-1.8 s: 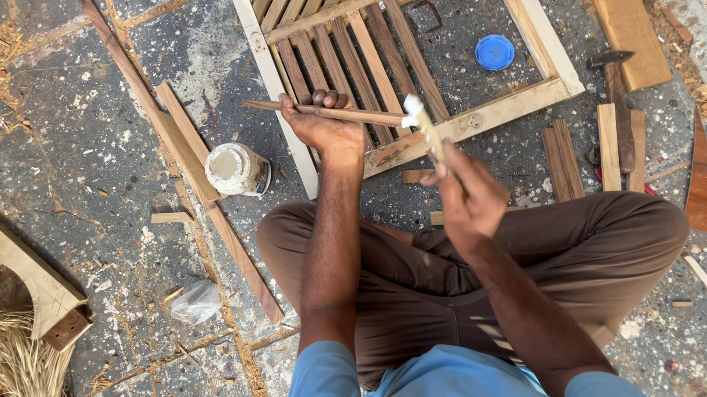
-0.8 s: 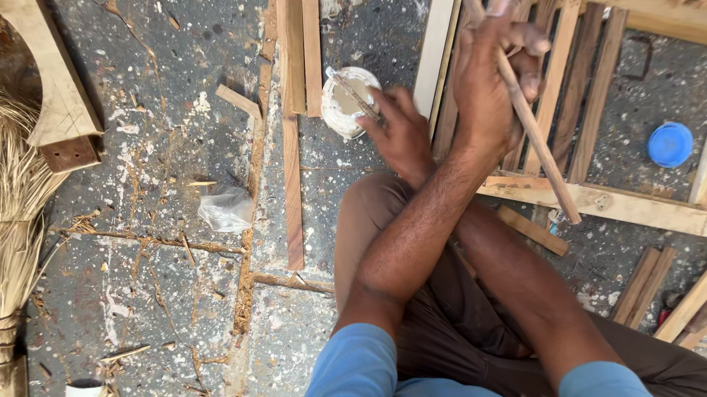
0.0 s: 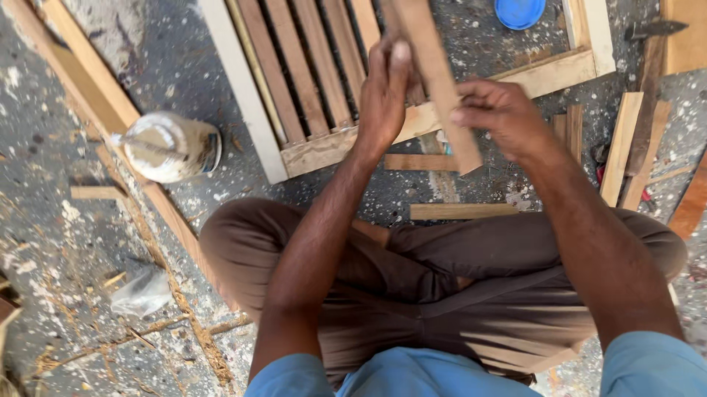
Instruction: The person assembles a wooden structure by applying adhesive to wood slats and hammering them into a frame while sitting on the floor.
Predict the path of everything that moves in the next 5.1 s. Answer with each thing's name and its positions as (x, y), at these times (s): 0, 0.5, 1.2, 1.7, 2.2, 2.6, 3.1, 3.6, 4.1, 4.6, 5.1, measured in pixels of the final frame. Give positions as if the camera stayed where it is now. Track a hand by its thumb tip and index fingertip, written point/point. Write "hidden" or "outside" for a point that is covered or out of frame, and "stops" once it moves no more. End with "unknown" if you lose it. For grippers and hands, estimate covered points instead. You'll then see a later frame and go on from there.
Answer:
long brown wooden slat: (435, 68) (506, 52) (483, 63) (474, 63) (422, 53) (422, 55) (419, 58) (410, 63) stops
layered orange wooden spacer: hidden hidden (428, 65) (436, 74) (440, 78) (444, 74) (444, 68) (439, 72) (440, 82) stops
left hand: (399, 56)/(394, 39) (436, 170)/(430, 141) (424, 73)/(417, 60) (438, 92)/(433, 68) (441, 97)/(437, 72) (443, 96)/(439, 72) (442, 91)/(437, 67) (440, 94)/(432, 75) (437, 107)/(427, 86) stops
right hand: (454, 115)/(447, 93) (509, 59)/(510, 37) (486, 70)/(486, 54) (477, 64)/(477, 48) (433, 65)/(431, 54) (428, 64)/(426, 55) (421, 61)/(419, 50) (414, 71)/(421, 53) (415, 76)/(423, 59) (419, 74)/(426, 59) (426, 92)/(430, 75)

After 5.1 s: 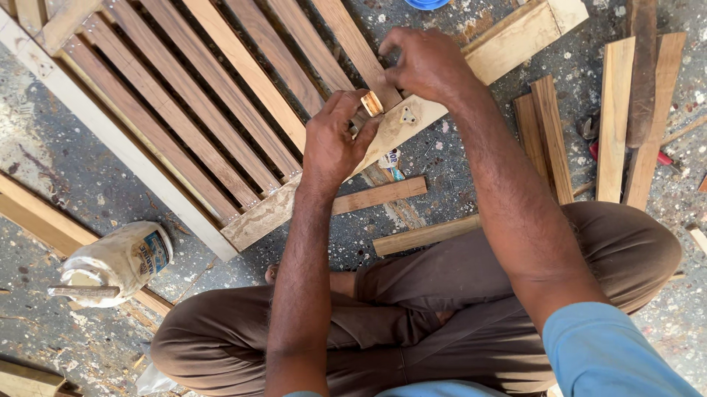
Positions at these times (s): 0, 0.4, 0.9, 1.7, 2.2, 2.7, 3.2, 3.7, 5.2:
long brown wooden slat: (357, 49) (357, 51) (366, 55) (374, 48) (374, 48) (374, 48) (374, 48) (374, 48) (379, 43)
layered orange wooden spacer: (371, 105) (372, 105) (375, 106) (385, 103) (385, 103) (385, 103) (385, 103) (385, 103) (384, 88)
short brown wooden strip: (379, 195) (379, 195) (379, 195) (381, 201) (498, 30) (455, 31) (445, 50) (434, 56) (458, 28)
left hand: (381, 121)/(370, 96) (381, 123)/(369, 98) (383, 126)/(369, 96) (383, 174)/(356, 141) (381, 168)/(360, 130) (376, 166)/(360, 129) (379, 166)/(361, 131) (368, 101)/(335, 75) (386, 79)/(365, 52)
right hand: (382, 81)/(384, 55) (379, 87)/(383, 56) (385, 83)/(388, 55) (425, 184)/(416, 173) (563, 44)/(565, 28) (527, 5)/outside (484, 20)/(450, 24) (454, 28)/(438, 19) (411, 75)/(407, 52)

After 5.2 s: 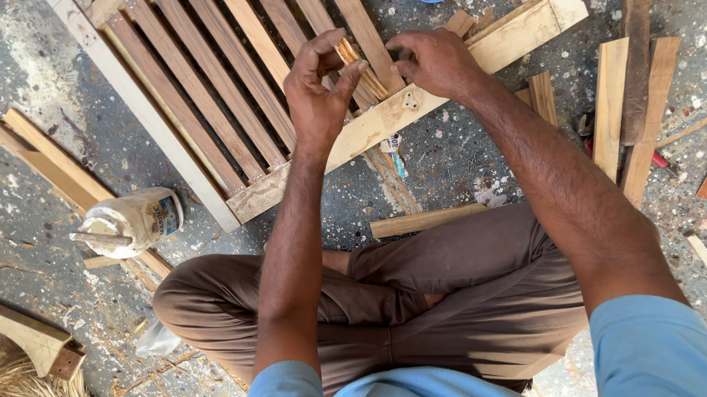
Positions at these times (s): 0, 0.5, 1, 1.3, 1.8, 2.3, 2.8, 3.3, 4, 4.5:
layered orange wooden spacer: (360, 68) (371, 78) (368, 86) (369, 88) (370, 88) (371, 84) (375, 84) (369, 84) (367, 78) (368, 85)
left hand: (366, 64)/(346, 37) (383, 86)/(367, 55) (382, 104)/(370, 87) (380, 109)/(369, 88) (381, 108)/(369, 89) (379, 106)/(367, 87) (379, 108)/(368, 87) (375, 107)/(363, 86) (376, 101)/(362, 79) (375, 105)/(363, 87)
right hand: (396, 68)/(394, 47) (395, 73)/(392, 47) (395, 70)/(385, 45) (407, 68)/(394, 53) (411, 73)/(390, 53) (409, 78)/(394, 61) (466, 165)/(470, 163) (455, 169)/(465, 162) (451, 170)/(461, 164) (453, 148)/(462, 145)

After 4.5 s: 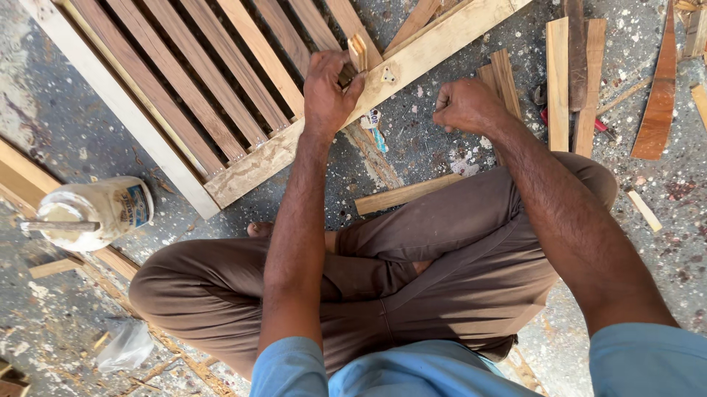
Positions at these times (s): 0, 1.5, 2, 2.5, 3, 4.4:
layered orange wooden spacer: (358, 53) (349, 52) (387, 156) (378, 150) stops
wooden-handled hammer: (576, 44) (576, 44) (576, 44) (576, 44) (574, 31) (482, 31)
left hand: (363, 77)/(351, 58) (365, 66)/(358, 63) (380, 155)/(370, 145) (376, 114)/(379, 93) (369, 54)/(370, 38) (377, 54)/(378, 48)
right hand: (436, 119)/(444, 116) (399, 65)/(392, 66) (410, 60)/(406, 56) (404, 109)/(403, 75) (556, 42)/(587, 13) (480, 57)/(496, 35)

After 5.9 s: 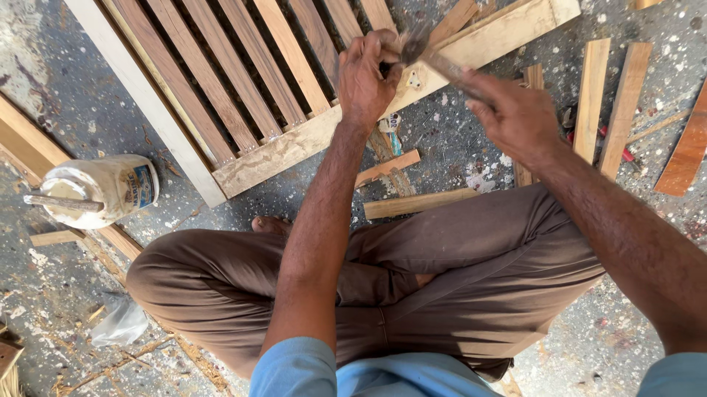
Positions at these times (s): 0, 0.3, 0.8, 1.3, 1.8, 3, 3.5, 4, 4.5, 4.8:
layered orange wooden spacer: (388, 168) (388, 168) (388, 168) (388, 168) (378, 81) (392, 60) (385, 60) (383, 58) (387, 55) (386, 53)
wooden-handled hammer: (458, 77) (456, 78) (473, 66) (487, 72) (519, 67) (529, 69) (507, 92) (499, 83) (498, 77) (493, 74)
left hand: (399, 61)/(391, 36) (398, 61)/(392, 38) (393, 67)/(386, 39) (371, 44)/(368, 42) (387, 96)/(370, 73) (393, 80)/(377, 70) (372, 79)/(380, 61) (372, 41)/(390, 27) (363, 40)/(400, 27) (367, 43)/(396, 27)
right hand: (468, 101)/(467, 71) (470, 104)/(470, 71) (473, 105)/(472, 76) (481, 92)/(488, 58) (497, 78)/(513, 41) (491, 87)/(503, 47) (465, 102)/(469, 65) (468, 100)/(472, 64) stops

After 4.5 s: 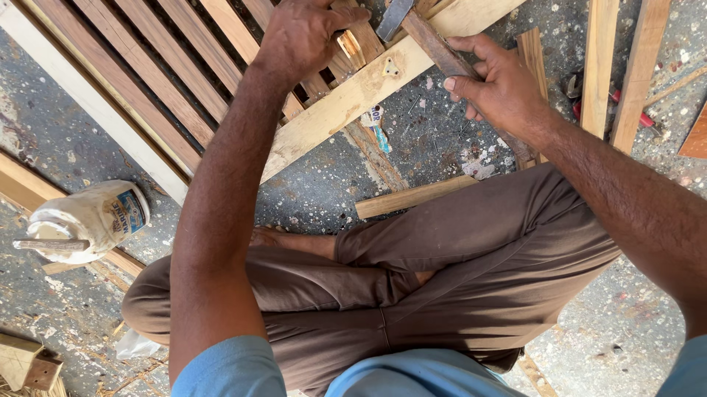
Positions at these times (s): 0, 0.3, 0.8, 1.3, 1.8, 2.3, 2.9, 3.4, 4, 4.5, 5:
layered orange wooden spacer: (351, 49) (351, 46) (352, 44) (350, 47) (354, 45) (355, 47) (354, 44) (357, 53) (360, 56) (361, 31) (358, 45)
wooden-handled hammer: (455, 69) (453, 67) (453, 71) (453, 73) (460, 51) (436, 61) (431, 66) (445, 65) (442, 64) (436, 55) (447, 58)
left hand: (330, 33)/(366, 14) (335, 35)/(363, 13) (339, 34)/(364, 13) (340, 28)/(369, 10) (346, 31)/(369, 13) (347, 31)/(364, 18) (338, 14)/(367, 11) (347, 29)/(368, 29) (357, 42)/(376, 29) (341, 13)/(349, 18) (349, 23)/(371, 14)
right hand: (450, 86)/(451, 42) (450, 84)/(450, 42) (450, 88)/(450, 49) (448, 84)/(448, 47) (455, 73)/(460, 31) (448, 85)/(444, 51) (442, 86)/(437, 57) (442, 81)/(443, 47) (445, 87)/(445, 54) (445, 86)/(438, 50) (450, 79)/(452, 43)

